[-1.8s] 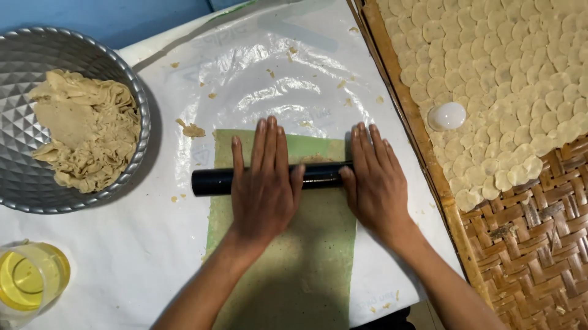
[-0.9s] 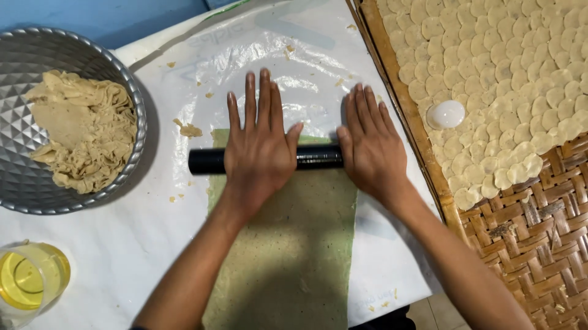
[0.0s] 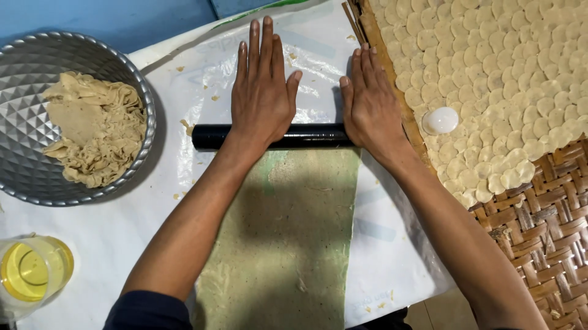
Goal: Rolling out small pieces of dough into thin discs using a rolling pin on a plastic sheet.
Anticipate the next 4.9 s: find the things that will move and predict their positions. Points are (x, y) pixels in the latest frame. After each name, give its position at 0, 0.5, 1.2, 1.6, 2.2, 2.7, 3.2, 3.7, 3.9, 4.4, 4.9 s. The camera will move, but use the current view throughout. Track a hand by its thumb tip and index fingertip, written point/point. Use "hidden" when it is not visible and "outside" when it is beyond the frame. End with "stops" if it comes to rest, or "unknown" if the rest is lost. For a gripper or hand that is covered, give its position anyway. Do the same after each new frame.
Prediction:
black rolling pin: (294, 136) (301, 128) (330, 105) (303, 233) (214, 277) (179, 298) (209, 296) (200, 292) (199, 286) (237, 209) (264, 210)
thin dough strip: hidden (332, 146) (370, 94) (313, 223) (308, 204) (276, 180) (270, 196) (267, 195) (272, 195) hidden hidden
left hand: (299, 71)/(276, 38) (299, 137)/(297, 109) (322, 148)/(322, 100) (306, 285)/(280, 248) (231, 300)/(201, 260) (201, 312)/(180, 304) (227, 329)/(217, 310) outside/(204, 312) (223, 324)/(205, 296) (222, 226)/(226, 193) (272, 227)/(256, 197)
right hand: (343, 81)/(359, 53) (400, 49)/(381, 35) (401, 161)/(420, 135) (312, 254)/(317, 233) (316, 217)/(314, 205) (283, 178)/(274, 171) (276, 202)/(270, 197) (275, 202)/(271, 192) (282, 207)/(276, 197) (324, 209)/(315, 204) (302, 209)/(299, 167)

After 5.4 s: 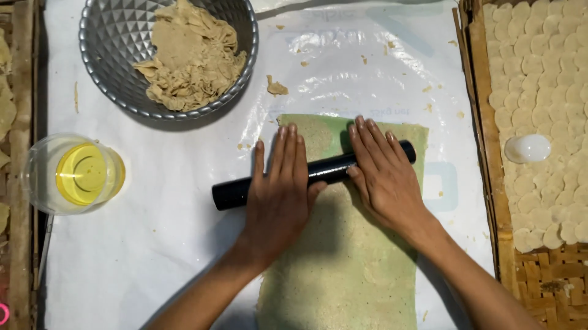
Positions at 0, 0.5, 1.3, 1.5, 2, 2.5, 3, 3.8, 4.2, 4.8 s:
black rolling pin: (313, 174) (318, 215) (317, 200) (317, 173) (315, 189) (316, 155) (318, 136) (333, 179) (330, 153) (338, 233)
left hand: (328, 183)/(297, 135) (311, 238)/(318, 202) (331, 206)/(308, 164) (331, 144)/(312, 103) (322, 219)/(305, 177) (336, 143)/(308, 104) (327, 123)/(314, 82) (327, 191)/(309, 146) (330, 134)/(302, 88) (311, 246)/(320, 219)
right hand: (345, 169)/(351, 127) (350, 230)/(352, 198) (343, 204)/(353, 166) (343, 146)/(356, 106) (337, 184)/(356, 145) (349, 107)/(361, 77) (394, 61)/(384, 42) (345, 189)/(363, 146) (345, 137)/(363, 94) (353, 262)/(363, 220)

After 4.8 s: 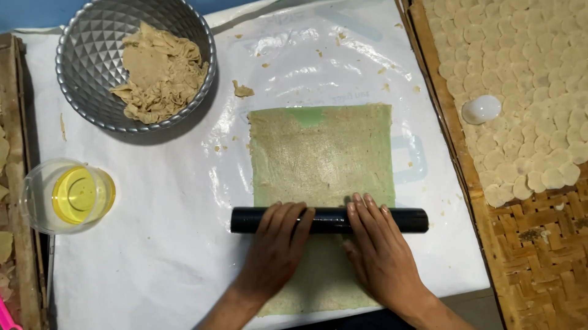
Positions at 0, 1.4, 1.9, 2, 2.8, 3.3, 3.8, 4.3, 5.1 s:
black rolling pin: (329, 220) (322, 143) (326, 185) (322, 161) (324, 174) (320, 117) (321, 100) (297, 102) (329, 211)
left hand: (305, 235)/(310, 208) (317, 92)/(281, 54) (319, 193)/(293, 156) (323, 146)/(291, 107) (302, 201)/(293, 175) (320, 89)/(285, 57) (298, 118)/(302, 81) (273, 136)/(265, 99) (298, 226)/(296, 194)
right hand: (347, 245)/(351, 205) (355, 90)/(371, 52) (357, 201)/(369, 161) (351, 147)/(366, 110) (351, 221)/(365, 179) (345, 87)/(352, 57) (407, 53)/(390, 26) (426, 126)/(426, 109) (355, 263)/(373, 204)

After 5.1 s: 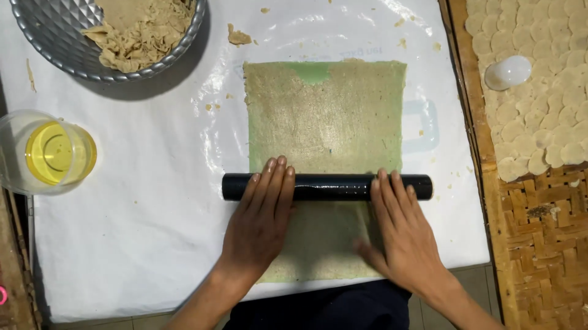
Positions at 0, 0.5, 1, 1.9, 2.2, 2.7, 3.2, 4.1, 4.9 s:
black rolling pin: (327, 187) (328, 184) (318, 114) (317, 151) (310, 143) (313, 169) (313, 159) (328, 239) (333, 269)
green plastic sheet with thin dough layer: (325, 169) (325, 172) (312, 112) (339, 120) stops
left hand: (292, 203)/(291, 168) (281, 192)/(291, 166) (299, 129)/(279, 84) (300, 159)/(273, 112) (288, 154)/(276, 132) (298, 150)/(269, 109) (297, 135)/(262, 95) (317, 299)/(285, 270) (313, 285)/(307, 275)
right hand: (351, 242)/(376, 181) (333, 286)/(332, 240) (329, 210)/(351, 133) (346, 137)/(364, 94) (356, 96)/(374, 53) (348, 143)/(373, 98) (351, 124)/(369, 80) (382, 271)/(395, 236) (394, 224)/(388, 211)

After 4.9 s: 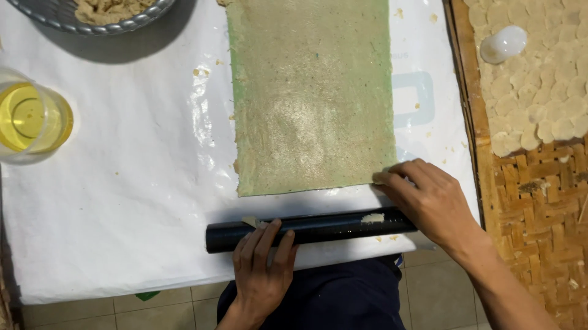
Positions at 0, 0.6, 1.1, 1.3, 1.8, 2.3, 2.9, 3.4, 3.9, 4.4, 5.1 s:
black rolling pin: (317, 228) (328, 226) (317, 231) (316, 230) (308, 231) (309, 227) (319, 226) (324, 223) (324, 219) (325, 216) (319, 232)
small dough scrap: (224, 3) (224, 3) (224, 3) (224, 3) (224, 3) outside outside outside outside outside hidden
left hand: (295, 243)/(290, 231) (294, 254)/(294, 253) (275, 243)/(263, 246) (272, 242)/(261, 243) (265, 242)/(256, 244) (262, 241)/(252, 247) (269, 243)/(257, 243) (274, 242)/(262, 238) (275, 236)/(264, 233) (278, 235)/(266, 229) (294, 252)/(285, 237)
right hand: (382, 189)/(378, 176) (310, 221)/(289, 201) (263, 225)/(250, 214) (272, 183)/(237, 155) (233, 152)/(222, 142) (240, 19)/outside outside/(206, 2) outside outside outside outside

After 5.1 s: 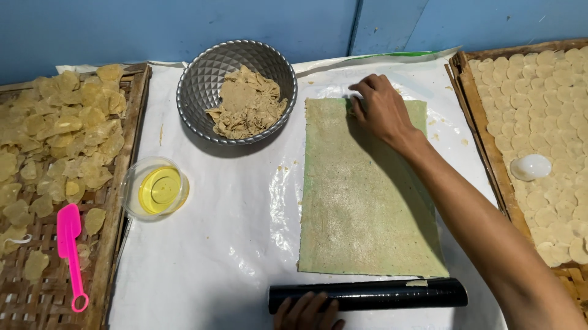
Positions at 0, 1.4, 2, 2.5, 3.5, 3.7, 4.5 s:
black rolling pin: (367, 296) (343, 158) (341, 156) (344, 166) (333, 131) (338, 128) (341, 125)
left hand: (345, 319)/(336, 300) (332, 170)/(333, 146) (345, 150)/(322, 131) (352, 178)/(329, 146) (326, 129)/(313, 125) (329, 119)/(315, 123) (330, 111)/(318, 122)
right hand: (353, 99)/(353, 89) (366, 154)/(366, 124) (364, 130)/(361, 107) (366, 158)/(363, 130) (386, 127)/(380, 112) (396, 130)/(388, 114) (379, 132)/(375, 124)

